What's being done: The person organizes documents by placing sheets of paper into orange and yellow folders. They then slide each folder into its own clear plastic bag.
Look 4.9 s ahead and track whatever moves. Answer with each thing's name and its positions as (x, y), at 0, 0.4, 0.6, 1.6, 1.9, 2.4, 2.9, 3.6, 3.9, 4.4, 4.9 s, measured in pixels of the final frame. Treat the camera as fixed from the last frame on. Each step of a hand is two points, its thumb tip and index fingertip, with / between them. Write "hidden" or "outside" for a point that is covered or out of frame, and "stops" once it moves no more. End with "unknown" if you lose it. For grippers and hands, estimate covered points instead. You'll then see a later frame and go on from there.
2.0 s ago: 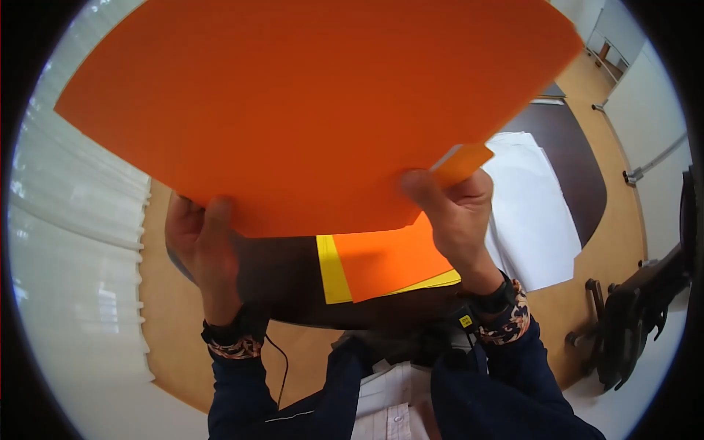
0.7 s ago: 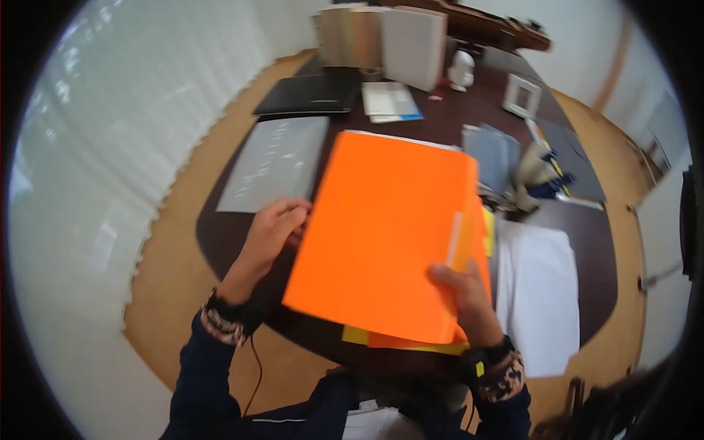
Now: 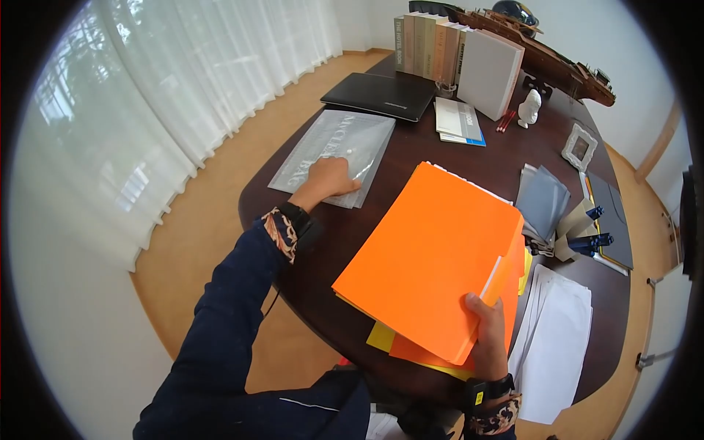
orange folder: (433, 258) (415, 269) (405, 278) (416, 278) (414, 285) (413, 284) (411, 285) (417, 275) (440, 256) (451, 259) (390, 192)
clear plastic document bag: (336, 154) (339, 171) (339, 187) (350, 224) (347, 235) (344, 240) (343, 244) (409, 274) (433, 257) (444, 261) (383, 197)
clear plastic document bag: hidden hidden (332, 170) (332, 170) (332, 170) (332, 170) (332, 170) (332, 170) (332, 170) (334, 180) (251, 140)
left hand: (358, 186)/(337, 175) (330, 205)/(327, 198) (330, 218)/(329, 209) (337, 263)/(346, 244) (331, 277)/(341, 254) (331, 285)/(345, 258) (338, 292)/(355, 262) (450, 339)/(477, 310) (441, 318)/(459, 293) (358, 219)/(350, 196) (239, 191)/(240, 176)
right hand: (469, 296)/(468, 280) (458, 302)/(455, 284) (450, 306)/(447, 290) (460, 303)/(457, 290) (459, 302)/(455, 293) (461, 301)/(456, 292) (463, 300)/(459, 291) (465, 299)/(463, 287) (478, 300)/(479, 284) (486, 297)/(488, 278) (429, 208)/(428, 206)

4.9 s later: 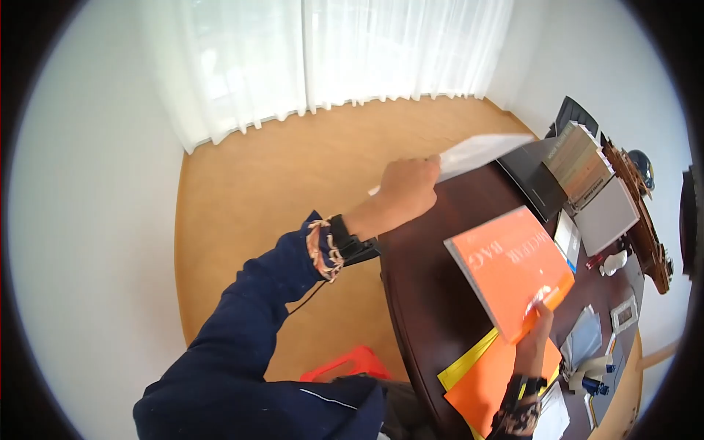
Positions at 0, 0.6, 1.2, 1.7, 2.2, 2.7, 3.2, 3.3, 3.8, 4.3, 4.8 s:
orange folder: (514, 269) (479, 236) stops
clear plastic document bag: (508, 269) (471, 236) stops
clear plastic document bag: (468, 157) (466, 231) (501, 261) stops
orange folder: (489, 385) (489, 385) (489, 385) (489, 385) (489, 385) (489, 385) (535, 389) (536, 389) (516, 348) (504, 332) (505, 330)
white paper sheet: (553, 412) (553, 412) (553, 412) (553, 412) (553, 412) (553, 412) outside outside (556, 407) (526, 372) (521, 369)
left hand: (424, 188)/(430, 174) (458, 278)/(466, 255) (494, 361)/(496, 327) (514, 344)/(504, 324) (483, 408)/(518, 377) (456, 420)/(499, 390) (464, 408)/(494, 391) (469, 402)/(495, 391) (462, 365)/(473, 344) (451, 362)/(461, 342) (457, 367)/(469, 349)
right hand: (534, 300)/(534, 299) (547, 368)/(543, 355) (516, 403)/(533, 392) (513, 402)/(533, 393) (511, 406)/(532, 397) outside outside outside (512, 422)/(521, 407) (473, 392)/(501, 369) (474, 395)/(496, 371)

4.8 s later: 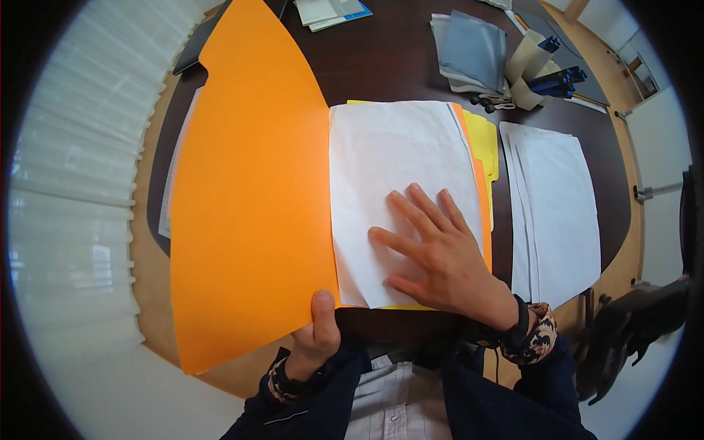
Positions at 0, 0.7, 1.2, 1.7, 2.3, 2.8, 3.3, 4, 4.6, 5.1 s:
orange folder: (308, 203) (412, 198) (415, 203) (320, 183) (252, 189) stops
yellow folder: (482, 141) (482, 141) (482, 141) (482, 141) (482, 141) (482, 141) (437, 222) (437, 219) (371, 198) (352, 206)
white paper sheet: (405, 200) (494, 189) (494, 189) (424, 223) (388, 240) (388, 240) (388, 240) (388, 240) hidden hidden
white paper sheet: (556, 209) (556, 209) (556, 209) (556, 209) (556, 209) (556, 209) (562, 219) (564, 229) (559, 235) (559, 211)
left hand: (321, 296)/(313, 262) (395, 309)/(359, 247) (348, 264)/(320, 214) (237, 214)/(229, 180) (341, 277)/(331, 223) (409, 323)/(410, 255) (426, 330)/(429, 270) (410, 307)/(426, 267) (321, 274)/(312, 246) (304, 289)/(295, 256)
right hand: (395, 279)/(380, 235) (548, 211)/(538, 183) (458, 263)/(476, 220) (475, 262)/(485, 224) (489, 263)/(498, 234) (547, 274)/(574, 244) (581, 259)/(586, 249) (533, 322)/(563, 256) (549, 316)/(554, 275) (600, 281)/(590, 260)

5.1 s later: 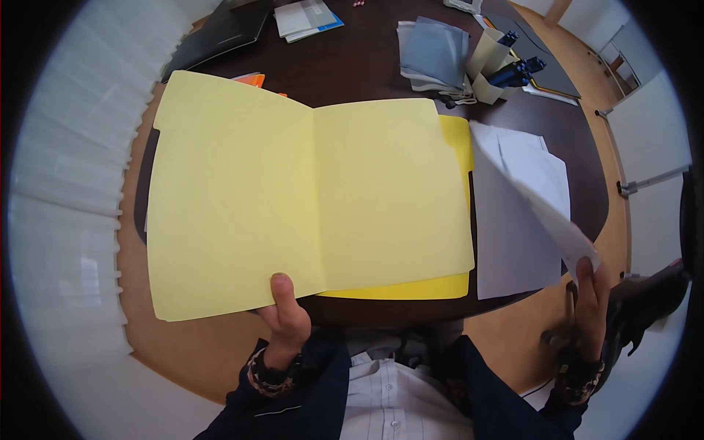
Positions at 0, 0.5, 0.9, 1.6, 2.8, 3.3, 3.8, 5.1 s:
yellow folder: (317, 198) (318, 200) (320, 199) (319, 200) (295, 191) (294, 186) (291, 188) (387, 194)
white paper sheet: (528, 198) (500, 187) (514, 200) (478, 182) (388, 199) (389, 201) (382, 202) hidden
clipped white papers with writing: hidden hidden hidden hidden (486, 159) (495, 197) (529, 201) (529, 201)
left hand: (272, 277)/(265, 247) (273, 276)/(265, 247) (278, 276)/(264, 244) (275, 277)/(266, 247) (332, 269)/(319, 253) (317, 265)/(314, 254) (308, 267)/(305, 255) (323, 263)/(299, 223)
right hand: (576, 260)/(564, 242) (520, 272)/(506, 239) (534, 287)/(528, 259) (474, 263)/(456, 224) (442, 237)/(449, 191) (494, 233)/(502, 194) (440, 293)/(444, 240) (412, 290)/(398, 275)

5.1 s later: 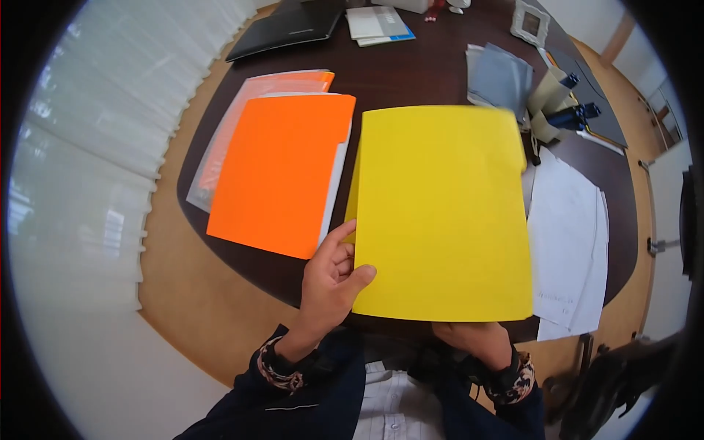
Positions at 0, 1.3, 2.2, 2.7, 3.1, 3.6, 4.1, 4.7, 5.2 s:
yellow folder: (442, 212) (282, 112) stops
yellow folder: (352, 192) (444, 219) (379, 195) (365, 205) (355, 199) (391, 207) (433, 215) (447, 204) (264, 206)
clipped white papers with writing: (567, 242) (549, 268) (535, 216) (531, 219) (433, 210) (445, 207) (426, 120) (445, 93) (329, 206)
left hand: (369, 266)/(352, 223) (417, 316)/(426, 261) (350, 280)/(358, 256) (339, 280)/(346, 272) (341, 284)/(344, 259) (367, 289)/(364, 250) (399, 310)/(391, 250) (382, 240)/(381, 205) (244, 212)/(236, 189)
right hand: (443, 308)/(433, 291) (529, 343)/(548, 304) (529, 319)/(523, 266) (537, 292)/(536, 243) (433, 304)/(427, 261) (414, 307)/(421, 263) (562, 270)/(558, 245) (484, 287)/(497, 252) (497, 288)/(509, 254)

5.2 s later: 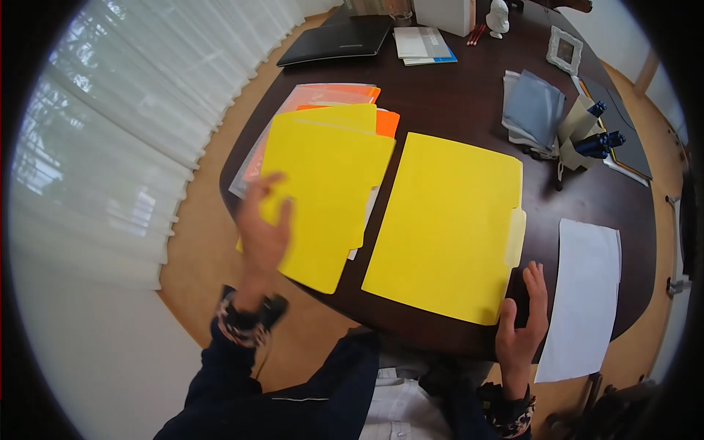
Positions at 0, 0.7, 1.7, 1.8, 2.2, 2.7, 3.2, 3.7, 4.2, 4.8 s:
yellow folder: (319, 203) (319, 203) (319, 203) (319, 203) (319, 203) (319, 203) (319, 203) (319, 203) (297, 213) (220, 171)
yellow folder: (445, 225) (445, 225) (405, 218) (408, 220) (419, 222) (488, 237) (492, 238) (480, 234) (496, 228) (385, 182)
white paper sheet: (583, 299) (586, 299) (508, 241) (507, 235) (495, 233) (490, 280) (481, 326) (452, 362) (452, 340) (345, 268)
left hand: (290, 205)/(285, 183) (427, 330)/(441, 274) (382, 287)/(387, 258) (381, 290)/(385, 260) (390, 296)/(400, 277) (426, 299)/(417, 244) (451, 251)/(452, 229) (329, 259)/(338, 249) (268, 267)/(273, 262) (192, 241)/(203, 222)
right hand: (514, 303)/(528, 271) (526, 372)/(567, 325) (464, 302)/(481, 255) (452, 304)/(475, 253) (459, 279)/(484, 241) (600, 279)/(592, 247) (523, 285)/(544, 255) (533, 286)/(533, 263) (534, 279)/(533, 260) (410, 204)/(408, 188)

